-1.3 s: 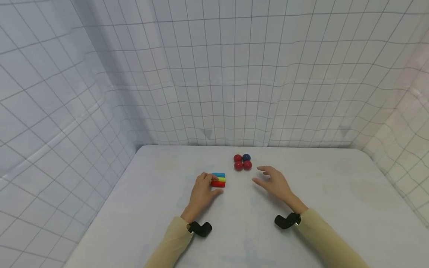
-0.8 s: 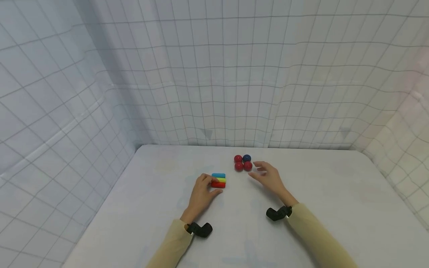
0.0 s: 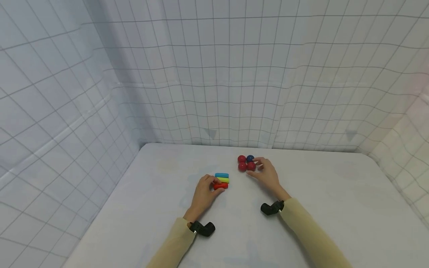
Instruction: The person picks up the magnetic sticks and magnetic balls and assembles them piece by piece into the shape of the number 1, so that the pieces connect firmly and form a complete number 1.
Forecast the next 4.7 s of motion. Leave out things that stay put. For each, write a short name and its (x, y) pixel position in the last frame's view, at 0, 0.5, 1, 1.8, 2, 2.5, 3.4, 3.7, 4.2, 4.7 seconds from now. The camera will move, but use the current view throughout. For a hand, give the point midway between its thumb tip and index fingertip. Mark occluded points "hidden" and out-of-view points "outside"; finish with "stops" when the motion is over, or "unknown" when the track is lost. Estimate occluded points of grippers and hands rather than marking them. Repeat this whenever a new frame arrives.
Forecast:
red magnetic stick: (221, 186) (221, 186) (221, 186) (221, 187) (223, 188) (230, 189) (241, 186) (244, 184) (247, 182) (248, 181)
left hand: (215, 186) (215, 187) (215, 188) (216, 189) (218, 189) (226, 190) (236, 187) (240, 184) (241, 182) (243, 181)

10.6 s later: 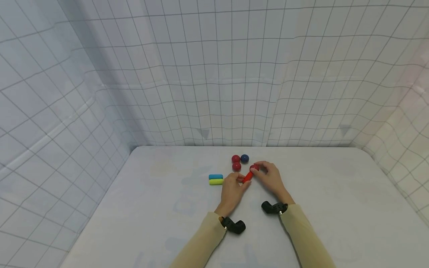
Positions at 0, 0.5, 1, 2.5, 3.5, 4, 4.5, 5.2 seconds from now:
red magnetic ball: (237, 167) (237, 167) (237, 167) (237, 167) (238, 172) (238, 175) (238, 179) (239, 182)
left hand: (241, 180) (240, 180) (239, 178) (232, 165) (233, 171) (233, 174) (234, 179) (234, 182)

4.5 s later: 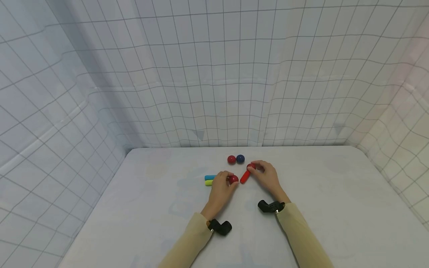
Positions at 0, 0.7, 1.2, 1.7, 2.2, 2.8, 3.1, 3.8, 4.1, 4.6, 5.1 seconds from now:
red magnetic ball: (234, 179) (235, 183) (235, 184) (236, 184) (236, 184) (237, 184) (238, 183) (240, 184) (242, 184) stops
left hand: (229, 179) (230, 182) (230, 183) (230, 184) (231, 185) (232, 184) (233, 184) (235, 184) stops

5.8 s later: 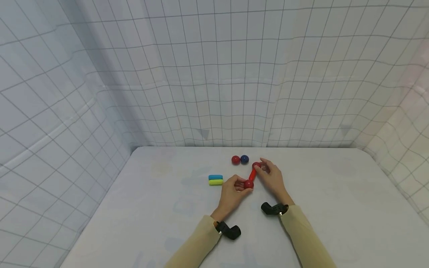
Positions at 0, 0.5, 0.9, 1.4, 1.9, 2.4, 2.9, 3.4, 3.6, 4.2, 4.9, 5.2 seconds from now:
left hand: (242, 185) (242, 185) (242, 186) (243, 186) (243, 185) (244, 185) (244, 185) (243, 186) (242, 186) (241, 184) (222, 179) (215, 179)
right hand: (251, 163) (255, 168) (252, 178) (248, 184) (246, 185) (246, 184) (246, 183) (247, 183) stops

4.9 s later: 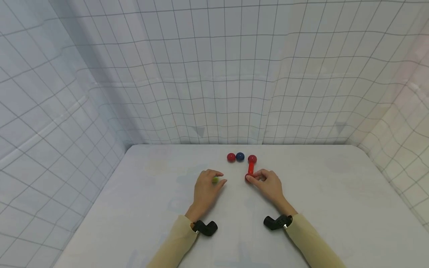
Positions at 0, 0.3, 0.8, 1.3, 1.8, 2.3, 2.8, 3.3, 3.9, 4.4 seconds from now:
yellow-green magnetic stick: (214, 180) (214, 180) (213, 179) (215, 180) (216, 183) (217, 185) (219, 187) (223, 188) (231, 187) (234, 189)
left hand: (217, 178) (210, 178) (208, 180) (208, 180) (211, 182) (211, 183) (213, 187) (219, 190) (226, 188) (229, 189)

